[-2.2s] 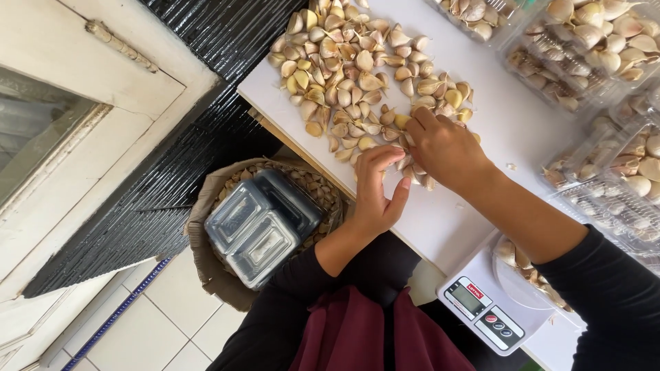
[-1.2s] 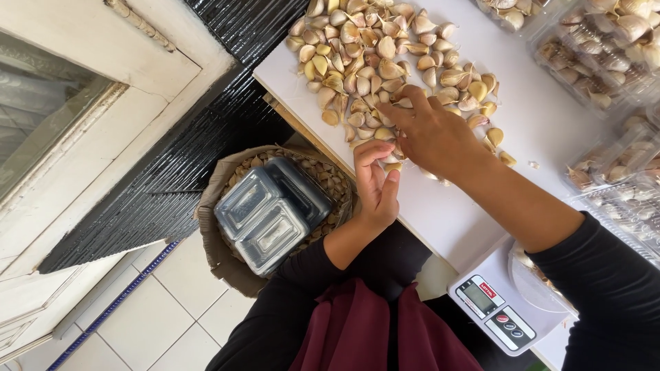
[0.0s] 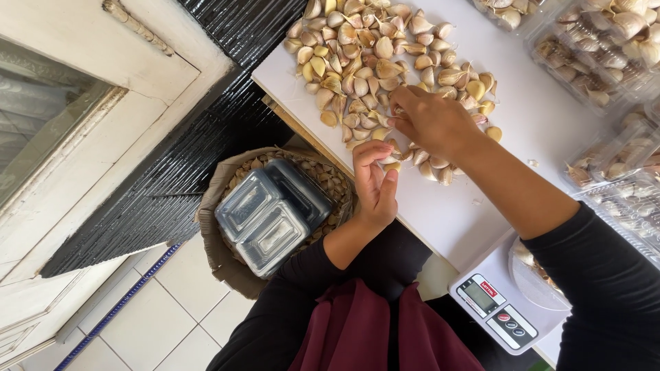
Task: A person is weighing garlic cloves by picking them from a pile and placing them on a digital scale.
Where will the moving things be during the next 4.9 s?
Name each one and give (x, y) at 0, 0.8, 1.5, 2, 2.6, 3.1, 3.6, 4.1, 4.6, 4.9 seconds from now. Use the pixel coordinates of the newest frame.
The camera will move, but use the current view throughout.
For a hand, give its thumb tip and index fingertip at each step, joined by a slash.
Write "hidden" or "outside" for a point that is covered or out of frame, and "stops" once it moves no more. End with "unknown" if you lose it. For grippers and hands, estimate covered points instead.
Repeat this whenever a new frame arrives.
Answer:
handful of garlic cloves: (410, 116) (431, 132) (636, 269) outside outside outside outside outside outside outside
left hand: (394, 169)/(390, 154) (411, 170)/(409, 151) (529, 226)/(535, 211) (635, 305)/(636, 295) (608, 293)/(620, 298) (645, 285)/(644, 286) (637, 282)/(644, 294) (643, 310)/(656, 289) (616, 293)/(639, 300) (623, 296)/(652, 300)
right hand: (398, 126)/(399, 112) (419, 136)/(429, 124) (619, 275)/(614, 268) (650, 290)/(643, 291) outside/(658, 307) outside outside outside outside outside

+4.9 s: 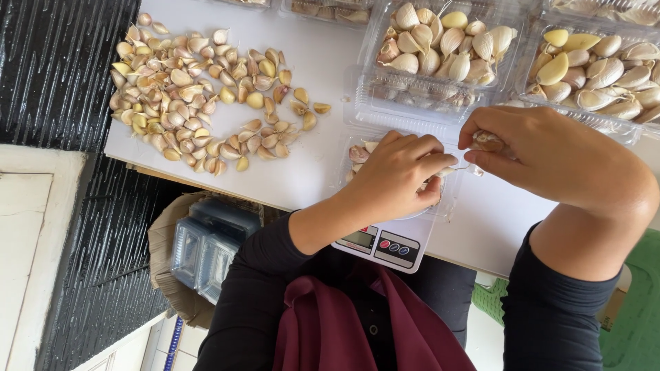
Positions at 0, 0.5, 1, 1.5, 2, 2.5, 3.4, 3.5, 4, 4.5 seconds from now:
handful of garlic cloves: (487, 139) (487, 138) (484, 139) (482, 138) (478, 140) (448, 155) (426, 168) (431, 166) (441, 161) (440, 162)
left hand: (435, 174)/(451, 165) (425, 174)/(429, 182) (435, 169)/(441, 168) (432, 177)/(444, 182) (426, 166)/(437, 170) (402, 165)/(410, 165) (396, 188)/(398, 188) (400, 188)/(400, 190) (411, 172)/(418, 182) (400, 184)/(407, 186)
right hand: (472, 152)/(469, 154) (472, 149)/(469, 153) (472, 150)/(467, 154) (470, 151)/(467, 155) (465, 153)/(462, 155) (440, 163)/(448, 176) (419, 180)/(433, 191) (420, 178)/(431, 189) (427, 174)/(437, 184) (428, 174)/(444, 184)

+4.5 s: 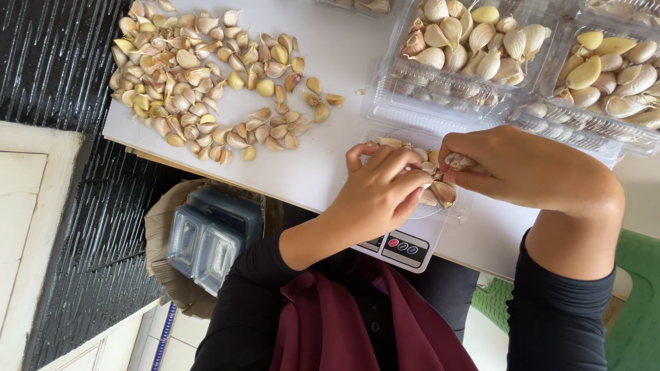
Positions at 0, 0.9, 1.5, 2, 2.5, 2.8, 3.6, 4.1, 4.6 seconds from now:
handful of garlic cloves: (459, 161) (445, 178) (471, 161) (470, 155) (470, 156) (466, 156) (463, 155) (472, 150) (465, 155)
left hand: (415, 182)/(423, 185) (405, 177)/(402, 186) (442, 203)/(445, 186) (442, 190)/(445, 178) (423, 180)/(424, 187) (424, 183)/(417, 195) (436, 178)/(435, 186) (430, 183)/(435, 184) (425, 187)/(421, 192)
right hand: (446, 173)/(461, 184) (438, 186)/(443, 207) (458, 174)/(452, 176) (461, 166)/(453, 171) (461, 166)/(452, 174) (461, 166)/(449, 171) (459, 165)/(452, 171) (463, 158)/(467, 169) (460, 161)/(455, 170)

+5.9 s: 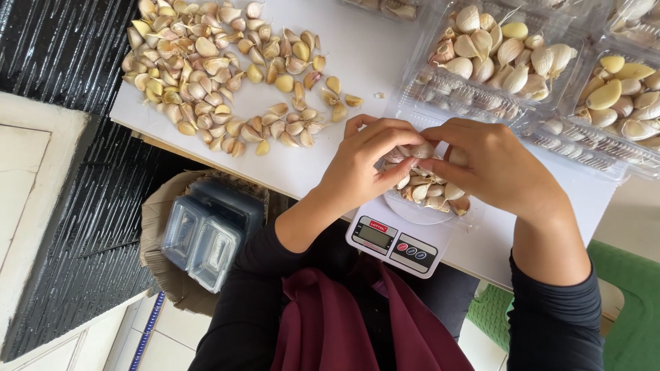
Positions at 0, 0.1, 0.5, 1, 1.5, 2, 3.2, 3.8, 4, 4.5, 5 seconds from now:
handful of garlic cloves: (458, 156) (461, 152) (469, 155) (471, 160) (466, 158) (460, 158) (464, 160) (454, 164) (449, 165) (450, 162) (447, 156)
left hand: (414, 154)/(419, 145) (416, 159)/(418, 145) (418, 162)/(419, 163) (418, 166)/(419, 168) (421, 168)/(415, 170) (421, 177)/(414, 165) (395, 177)/(405, 164) (396, 180)/(389, 171) (407, 195)/(388, 176) (399, 180)/(386, 171) (393, 173)/(395, 158)
right hand: (422, 161)/(418, 146) (424, 161)/(421, 142) (449, 163)/(450, 151) (446, 160)/(448, 160) (442, 158)/(439, 153) (434, 163)/(429, 153) (438, 165)/(429, 156) (426, 180)/(428, 157) (421, 180)/(417, 163) (422, 176)/(414, 156) (435, 170)/(418, 152)

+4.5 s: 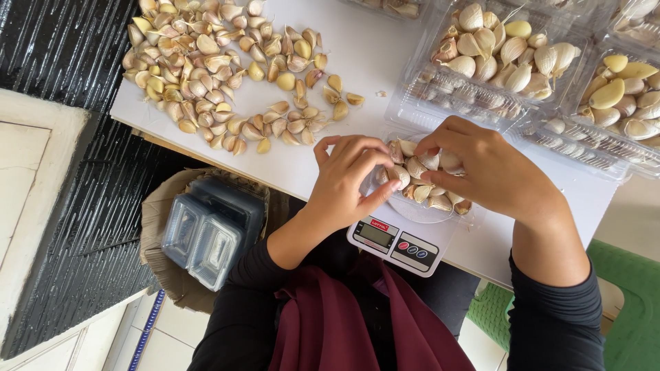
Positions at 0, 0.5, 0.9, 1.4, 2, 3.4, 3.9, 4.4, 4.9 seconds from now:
handful of garlic cloves: (452, 161) (450, 155) (455, 158) (449, 159) (434, 154) hidden hidden hidden hidden
left hand: (401, 179)/(388, 170) (395, 172)/(398, 157) (405, 182)/(395, 166) (406, 181)/(395, 168) (393, 187)/(390, 157) (320, 137)/(297, 99) (306, 129)/(292, 102) stops
right hand: (424, 175)/(416, 155) (437, 169)/(420, 150) (435, 172)/(431, 161) (427, 173)/(427, 161) (425, 177)/(436, 132) (340, 107)/(342, 80) (346, 84)/(336, 80) (331, 62)/(320, 57) (296, 57)/(294, 34)

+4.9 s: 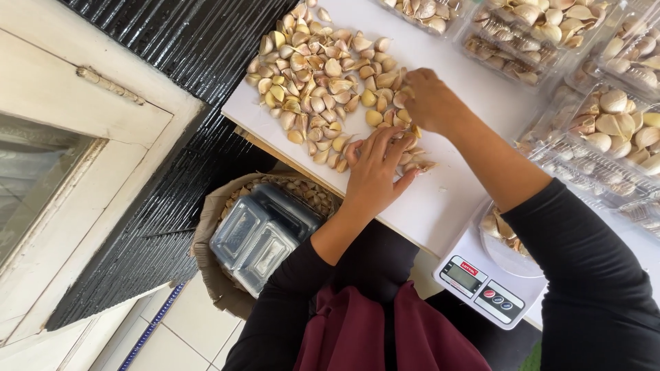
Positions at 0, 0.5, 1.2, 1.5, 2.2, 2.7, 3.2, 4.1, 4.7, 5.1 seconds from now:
clear plastic clamshell box of garlic: (513, 232) (513, 232) (513, 232) (513, 232) (523, 234) (517, 231) (491, 187) outside outside outside
yellowish garlic clove: hidden hidden (570, 235) (570, 235) (572, 235) (558, 230) hidden hidden hidden hidden
left hand: (417, 165)/(409, 140) (414, 168)/(410, 147) (507, 199)/(495, 157) (521, 195)/(520, 154) (515, 217)/(520, 205) (481, 216)/(481, 213) (439, 170)/(437, 173) outside outside outside
right hand: (410, 98)/(408, 76) (427, 122)/(413, 110) (639, 268)/(646, 251) (644, 271)/(633, 235) (599, 265)/(594, 259) (573, 270)/(570, 264) (552, 229)/(545, 226) outside outside (439, 22)/(453, 9)

